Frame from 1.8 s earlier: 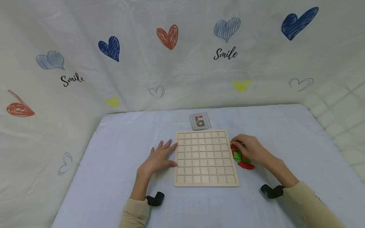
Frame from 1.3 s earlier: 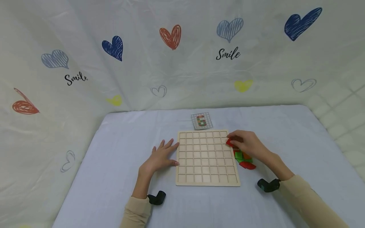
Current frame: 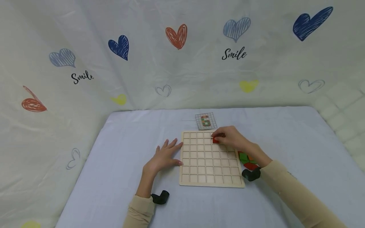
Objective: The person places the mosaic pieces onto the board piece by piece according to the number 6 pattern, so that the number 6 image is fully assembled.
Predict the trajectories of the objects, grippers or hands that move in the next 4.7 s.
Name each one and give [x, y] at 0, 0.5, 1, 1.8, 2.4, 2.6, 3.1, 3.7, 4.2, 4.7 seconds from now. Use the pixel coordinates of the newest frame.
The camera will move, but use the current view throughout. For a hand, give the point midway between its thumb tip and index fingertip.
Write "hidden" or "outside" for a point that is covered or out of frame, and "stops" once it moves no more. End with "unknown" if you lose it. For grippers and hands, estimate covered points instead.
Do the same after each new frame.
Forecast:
orange square tile: hidden hidden [245, 142] [245, 142] [244, 142] [245, 142] [244, 141] [234, 139] [224, 138] [214, 140]
right hand: [219, 138] [217, 140] [218, 142] [241, 144] [250, 144] [249, 145] [248, 143] [238, 141] [227, 141] [216, 142]

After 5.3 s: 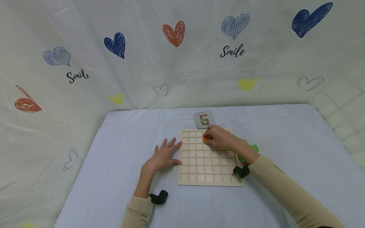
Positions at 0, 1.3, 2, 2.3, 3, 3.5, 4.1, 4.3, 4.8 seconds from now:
red quarter-circle tile: [240, 146] [240, 146] [240, 146] [240, 145] [239, 142] [228, 139] [211, 138] [207, 138] [200, 140]
right hand: [209, 141] [235, 147] [243, 147] [244, 146] [243, 143] [232, 140] [216, 138] [211, 138] [203, 139]

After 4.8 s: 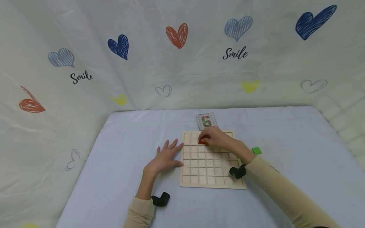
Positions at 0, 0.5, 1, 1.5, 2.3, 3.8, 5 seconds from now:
green square tile: [245, 158] [245, 158] [245, 158] [245, 158] [245, 158] [244, 152] [242, 149]
right hand: [205, 141] [204, 143] [206, 143] [220, 143] [243, 149] [246, 154] [247, 151]

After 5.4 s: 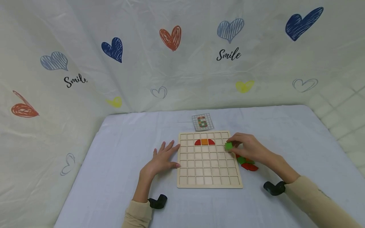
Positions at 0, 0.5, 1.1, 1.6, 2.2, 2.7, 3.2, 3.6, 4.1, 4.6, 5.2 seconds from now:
green square tile: [229, 146] [217, 146] [204, 147] [198, 148] stops
right hand: [233, 149] [222, 148] [209, 149] [202, 150] [203, 151] [218, 152] [234, 155] [246, 159] [252, 159] [251, 157] [251, 153]

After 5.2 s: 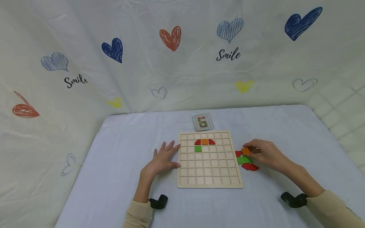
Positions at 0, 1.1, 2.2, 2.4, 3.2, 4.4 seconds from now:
orange square tile: [246, 151] [224, 152] [204, 154] [201, 155] stops
right hand: [251, 153] [229, 155] [208, 157] [206, 157] [203, 158] [223, 157]

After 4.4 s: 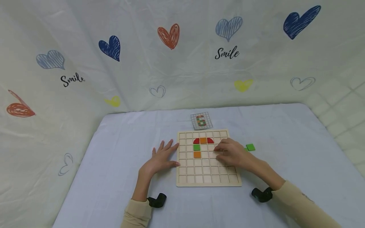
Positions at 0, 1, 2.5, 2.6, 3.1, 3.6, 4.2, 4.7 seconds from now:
green square tile: hidden [245, 152] [245, 148] [245, 148] [242, 146] [231, 148] [220, 149] [212, 152]
right hand: [221, 156] [246, 154] [248, 150] [249, 150] [247, 148] [236, 150] [225, 151] [217, 154]

